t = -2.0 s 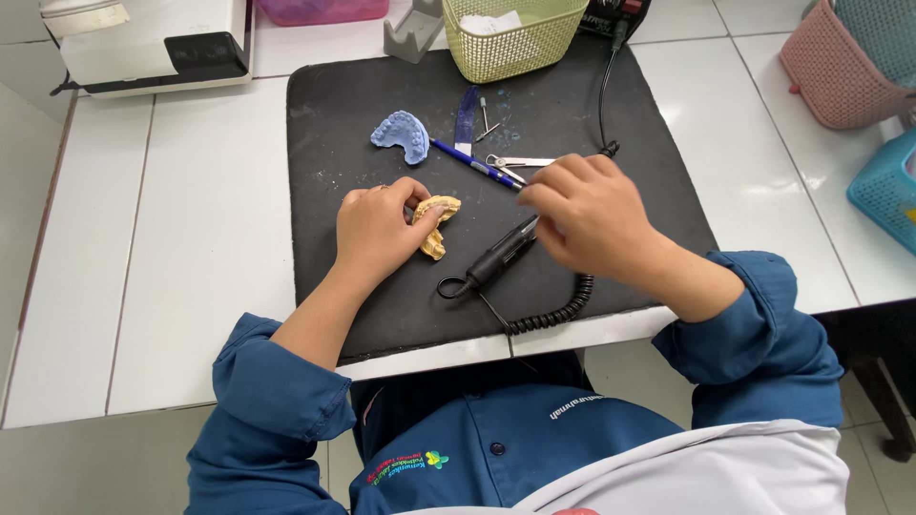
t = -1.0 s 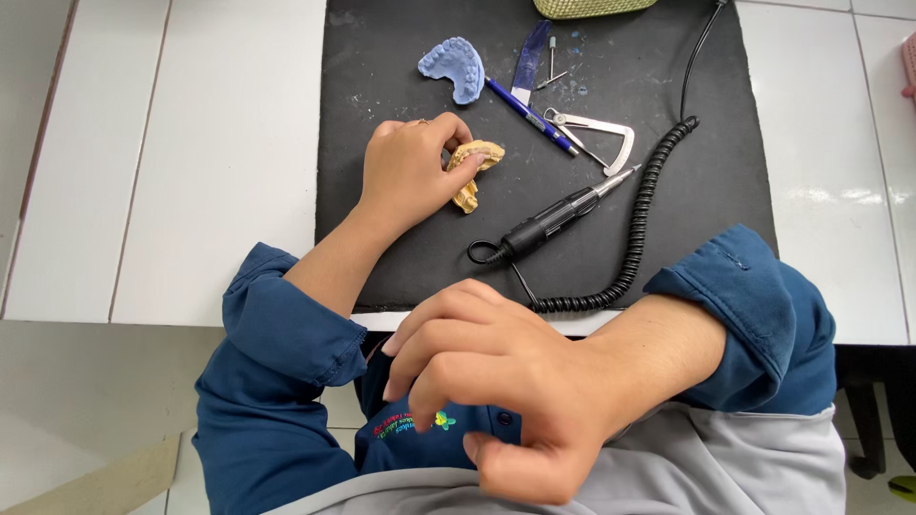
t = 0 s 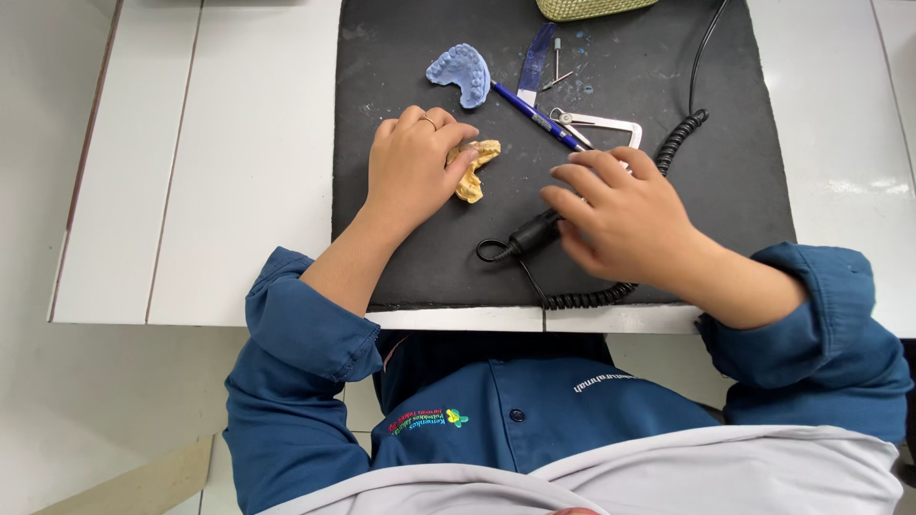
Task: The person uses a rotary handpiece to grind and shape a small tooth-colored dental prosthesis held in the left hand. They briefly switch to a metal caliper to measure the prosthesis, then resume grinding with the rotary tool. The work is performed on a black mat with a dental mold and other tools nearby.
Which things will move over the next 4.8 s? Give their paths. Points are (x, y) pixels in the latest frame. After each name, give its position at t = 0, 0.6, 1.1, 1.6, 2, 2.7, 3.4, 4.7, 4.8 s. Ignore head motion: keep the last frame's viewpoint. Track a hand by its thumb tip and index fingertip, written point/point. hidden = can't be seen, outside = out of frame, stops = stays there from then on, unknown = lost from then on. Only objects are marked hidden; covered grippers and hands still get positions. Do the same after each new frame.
yellow dental cast: (471, 169) (471, 173) (482, 180) (495, 196) (493, 195) (499, 203) (505, 197) (509, 230) (509, 230)
left hand: (475, 153)/(471, 139) (475, 150)/(468, 147) (490, 161)/(490, 145) (514, 174)/(511, 169) (511, 176)/(511, 167) (513, 182)/(510, 174) (521, 176)/(518, 169) (513, 207)/(525, 196) (518, 209)/(525, 197)
right hand: (567, 223)/(552, 192) (594, 208)/(565, 186) (595, 214)/(555, 185) (555, 241)/(548, 206) (553, 246)/(546, 209) (562, 252)/(550, 208) (564, 251)/(551, 208) (565, 252)/(556, 221) (564, 251)/(553, 222)

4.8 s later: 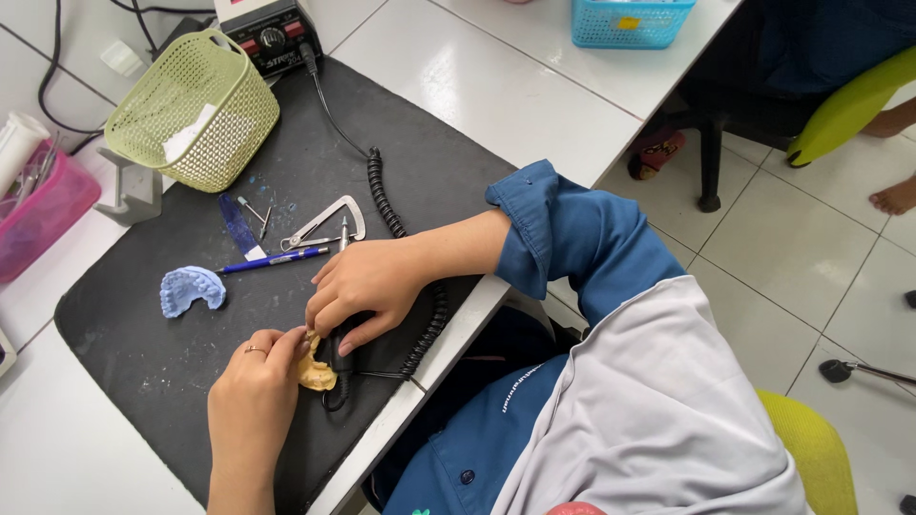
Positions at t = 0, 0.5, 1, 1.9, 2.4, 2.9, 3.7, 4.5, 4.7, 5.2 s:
yellow dental cast: (312, 366) (299, 363) (303, 363) (299, 351) (290, 351) (287, 339) (279, 361) stops
small tooth-colored dental prosthesis: hidden hidden (298, 338) (290, 333) (285, 330) (350, 366) (320, 310) (275, 336) stops
left hand: (302, 347)/(300, 334) (305, 376)/(288, 328) (318, 385)/(295, 331) (316, 360)/(289, 329) (305, 359)/(280, 330) (289, 342)/(282, 318) (262, 343)/(253, 328) (251, 342)/(254, 330) (250, 341)/(257, 332) (262, 343)/(267, 334)
right hand: (349, 354)/(326, 338) (340, 349)/(325, 342) (313, 342)/(295, 337) (298, 337)/(292, 327) (300, 332)/(285, 324) (363, 357)/(340, 354) (328, 318)/(313, 305) (282, 333)/(266, 329) (286, 342)/(270, 338) (283, 328)/(264, 324)

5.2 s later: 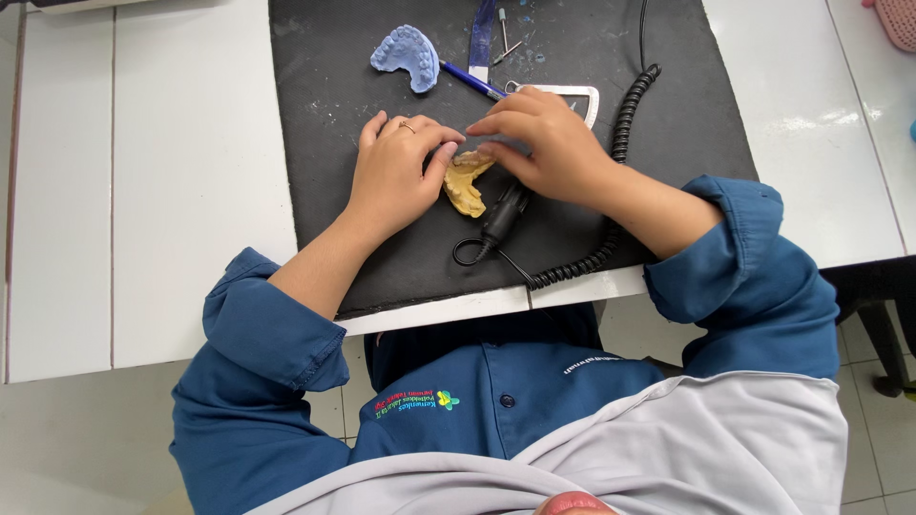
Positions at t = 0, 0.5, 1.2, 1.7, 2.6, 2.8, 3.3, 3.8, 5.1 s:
small tooth-colored dental prosthesis: (474, 156) (479, 157) (454, 131) (470, 151) (488, 189) (490, 201) (491, 199) (492, 184) (492, 176)
black rotary handpiece with coiled cord: (507, 212) (507, 212) (534, 218) (666, 246) (641, 185) (629, 185) (633, 174) (645, 179) (669, 183)
left hand: (452, 149)/(456, 145) (472, 166)/(470, 152) (452, 139)/(453, 123) (462, 158)/(467, 137) (482, 184)/(495, 170) (488, 190)/(503, 180) (483, 188)/(502, 180) (478, 181)/(505, 173) (484, 179)/(511, 163)
right hand: (484, 150)/(475, 133) (559, 180)/(519, 154) (533, 174)/(529, 181) (586, 238)/(625, 206) (586, 222)/(586, 196) (571, 222)/(569, 199) (583, 212)/(581, 195) (603, 189)/(620, 160) (566, 190)/(568, 182)

